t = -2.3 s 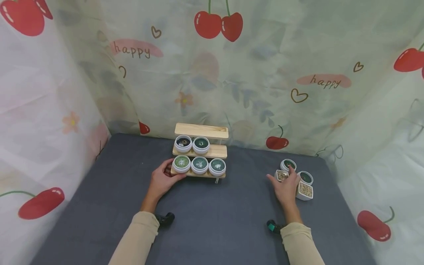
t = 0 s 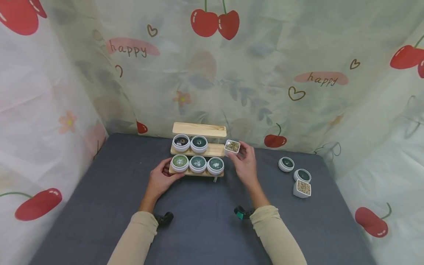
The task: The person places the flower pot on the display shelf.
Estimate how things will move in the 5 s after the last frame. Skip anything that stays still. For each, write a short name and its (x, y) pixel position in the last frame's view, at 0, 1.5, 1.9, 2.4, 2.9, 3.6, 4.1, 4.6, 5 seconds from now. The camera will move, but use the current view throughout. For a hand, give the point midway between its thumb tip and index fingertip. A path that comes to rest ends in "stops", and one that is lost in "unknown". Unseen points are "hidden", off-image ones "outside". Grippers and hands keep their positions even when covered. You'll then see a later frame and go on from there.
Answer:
square white pot with pebbles: (232, 148) (217, 144) stops
right hand: (233, 147) (218, 145) (218, 145) (222, 148) (250, 150) (292, 163) (297, 179) (297, 185) (297, 185)

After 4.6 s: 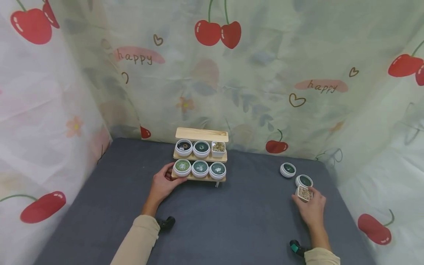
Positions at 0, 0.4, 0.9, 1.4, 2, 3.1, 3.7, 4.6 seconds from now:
square white pot with pebbles: (303, 194) (303, 195) (295, 184) (275, 171) (249, 153) (209, 130) (192, 125) (186, 125)
right hand: (298, 190) (299, 190) (289, 179) (270, 168) (245, 151) (206, 129) (190, 125) (186, 124)

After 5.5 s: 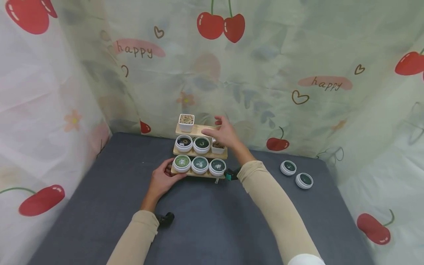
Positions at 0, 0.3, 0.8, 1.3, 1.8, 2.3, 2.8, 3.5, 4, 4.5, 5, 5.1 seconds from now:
round white pot with dark green inside: (304, 180) (304, 180) (304, 180) (304, 180) (304, 180) (304, 180) (304, 180) (305, 178) (301, 166) (283, 155) (260, 146) (256, 145)
right hand: (209, 123) (221, 125) (245, 133) (271, 146) (293, 157) (303, 169) (300, 174) (300, 171) (295, 160) (277, 150) (257, 144) (252, 143)

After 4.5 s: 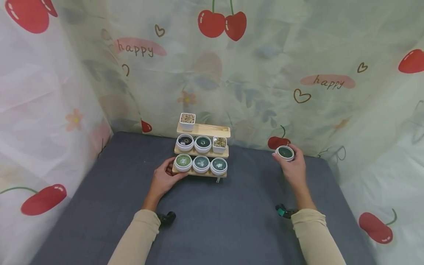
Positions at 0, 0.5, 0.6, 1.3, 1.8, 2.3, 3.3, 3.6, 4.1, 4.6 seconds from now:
round white pot with dark green inside: (285, 154) (262, 145) (257, 144) (232, 134) (215, 126) (208, 124) stops
right hand: (279, 149) (258, 143) (254, 142) (232, 133) (215, 125) (208, 122) (206, 122) (212, 123) (225, 126) (245, 132)

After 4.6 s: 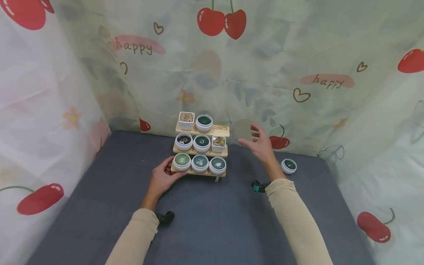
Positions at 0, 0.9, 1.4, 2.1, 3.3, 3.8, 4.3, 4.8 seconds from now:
round white pot with dark green inside: (289, 166) (289, 166) (288, 166) (288, 164) (258, 140) (238, 130) (226, 125) (223, 126)
right hand: (245, 131) (287, 150) (284, 161) (285, 161) (255, 137) (236, 129) (226, 124) (223, 125)

